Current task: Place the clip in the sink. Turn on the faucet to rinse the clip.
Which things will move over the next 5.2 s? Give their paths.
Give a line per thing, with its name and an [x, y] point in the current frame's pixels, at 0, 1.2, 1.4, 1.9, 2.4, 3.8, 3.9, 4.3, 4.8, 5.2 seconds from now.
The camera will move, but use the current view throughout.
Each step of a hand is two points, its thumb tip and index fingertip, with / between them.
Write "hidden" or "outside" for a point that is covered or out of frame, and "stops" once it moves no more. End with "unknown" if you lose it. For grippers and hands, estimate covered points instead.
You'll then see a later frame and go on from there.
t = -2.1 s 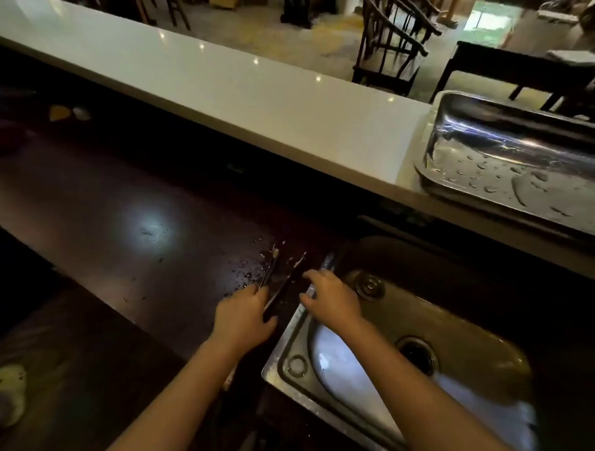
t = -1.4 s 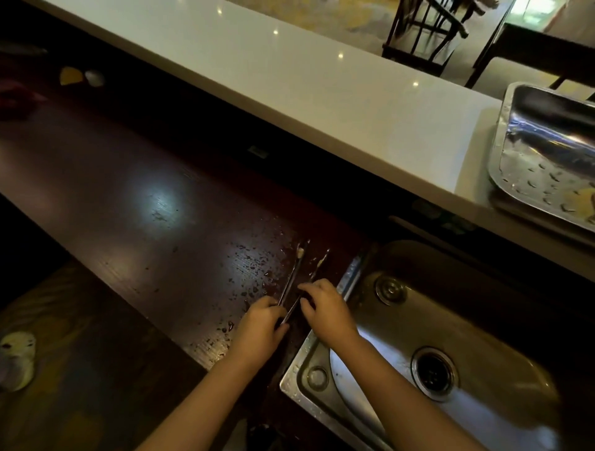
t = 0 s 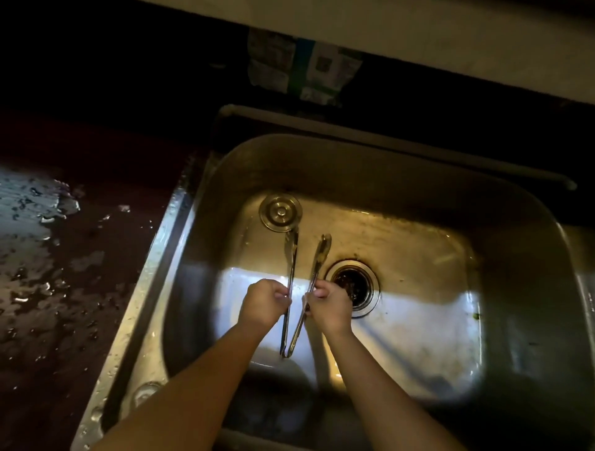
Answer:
metal tongs (clip): [299, 293] [319, 326] [319, 326] [319, 326] [319, 326] [308, 280] [316, 279] [376, 307] [434, 341] [444, 354]
left hand: [288, 300]/[289, 295] [458, 409]/[446, 370] [436, 430]/[432, 392] [427, 426]/[425, 376] [429, 423]/[424, 371] [297, 337]/[302, 306] [303, 337]/[311, 300] [367, 341]/[367, 330] [405, 373]/[404, 356] [417, 381]/[407, 370]
right hand: [313, 297]/[306, 285] outside/[546, 402] outside outside outside [316, 295]/[321, 279] [321, 294]/[328, 282] [377, 313]/[379, 314] [459, 369]/[466, 342] [467, 384]/[445, 345]

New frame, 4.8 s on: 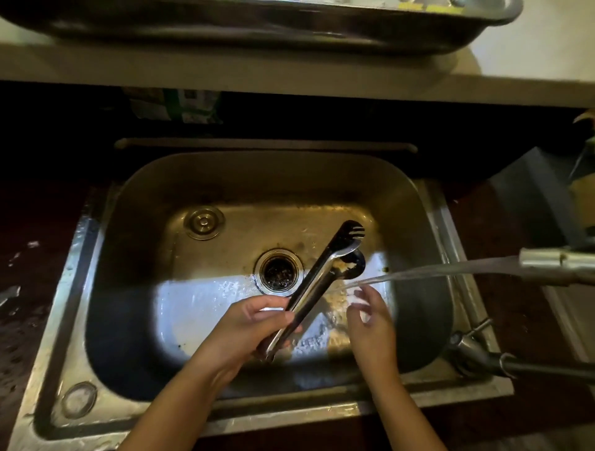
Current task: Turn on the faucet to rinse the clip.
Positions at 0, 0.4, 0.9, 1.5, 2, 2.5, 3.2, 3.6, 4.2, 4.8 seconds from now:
metal tongs (clip): [316, 286] [321, 293] [328, 295] [350, 280] [341, 292] [306, 296] [342, 306] [333, 313] [329, 300] [350, 284]
left hand: [292, 315]/[294, 304] [298, 317]/[291, 312] [304, 321]/[302, 319] [328, 305]/[328, 306] [319, 322]/[321, 323] [275, 326]/[282, 299] [318, 340]/[320, 352] [308, 344]/[317, 352] [303, 329]/[310, 337] [323, 309]/[332, 319]
right hand: [350, 307]/[354, 285] [341, 311]/[324, 287] [346, 319]/[332, 285] [355, 316]/[336, 292] [378, 273]/[389, 257] [340, 290]/[339, 283] [382, 281]/[382, 279] [378, 297]/[373, 278] [349, 334]/[333, 304] [372, 306]/[353, 275]

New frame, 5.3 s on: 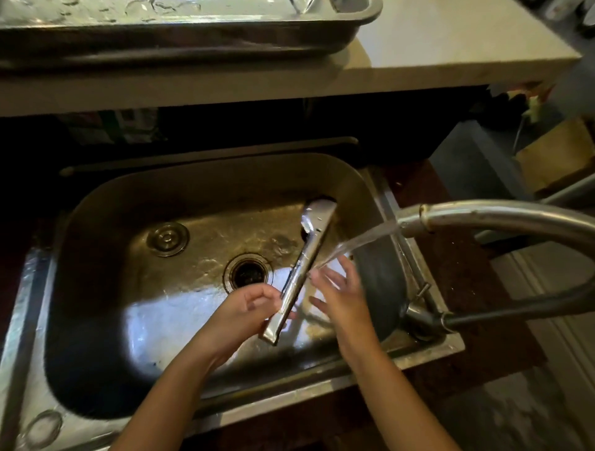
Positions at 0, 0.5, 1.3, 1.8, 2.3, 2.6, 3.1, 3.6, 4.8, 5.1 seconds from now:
metal tongs (clip): [299, 270] [288, 308] [289, 303] [287, 289] [285, 306] [285, 307] [283, 304] [280, 305] [307, 278] [317, 275]
left hand: [282, 300]/[285, 302] [280, 327]/[284, 334] [275, 334]/[282, 316] [261, 332]/[267, 298] [277, 317]/[284, 314] [278, 316]/[286, 313] [274, 317]/[280, 303] [271, 318]/[280, 310] [297, 302]/[303, 301] [295, 305]/[299, 277]
right hand: [308, 276]/[324, 255] [301, 266]/[322, 255] [347, 234]/[330, 254] [319, 253]/[322, 263] [314, 262]/[315, 257] [295, 266]/[330, 245] [322, 235]/[318, 246] [316, 257]/[319, 257] [347, 229]/[344, 224] [316, 254]/[318, 268]

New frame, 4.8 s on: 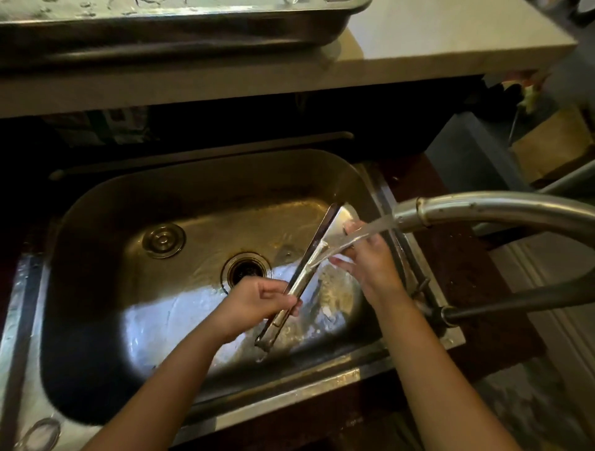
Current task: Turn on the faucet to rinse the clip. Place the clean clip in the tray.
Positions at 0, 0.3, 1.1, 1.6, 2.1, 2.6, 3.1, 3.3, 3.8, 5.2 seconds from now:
metal tongs (clip): [305, 276] [314, 272] [315, 264] [308, 272] [300, 256] [299, 256] [276, 262] [256, 288] [228, 313] outside
left hand: [296, 300]/[301, 300] [293, 303]/[297, 275] [299, 295]/[308, 297] [309, 270]/[318, 274] [298, 253]/[308, 257] [298, 254]/[307, 255] [282, 272]/[277, 256] [239, 275]/[250, 274] [219, 300]/[215, 310] unknown
right hand: [343, 226]/[340, 221] [314, 251]/[316, 265] [321, 242]/[310, 240] [333, 251]/[324, 248] [383, 296]/[402, 262] [359, 329]/[381, 291] [276, 253]/[279, 243] [263, 258]/[265, 259] [235, 301]/[239, 308] outside

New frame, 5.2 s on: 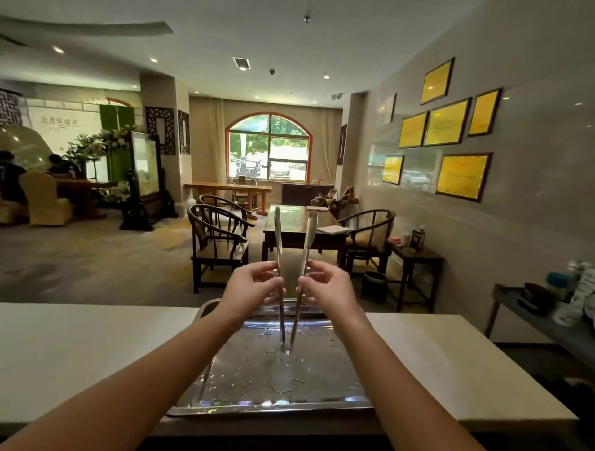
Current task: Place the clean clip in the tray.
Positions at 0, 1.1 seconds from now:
metal tongs (clip): [292, 277] [285, 355]
left hand: [281, 281]/[282, 265] [282, 355]/[280, 350]
right hand: [300, 279]/[306, 261] [293, 348]/[295, 348]

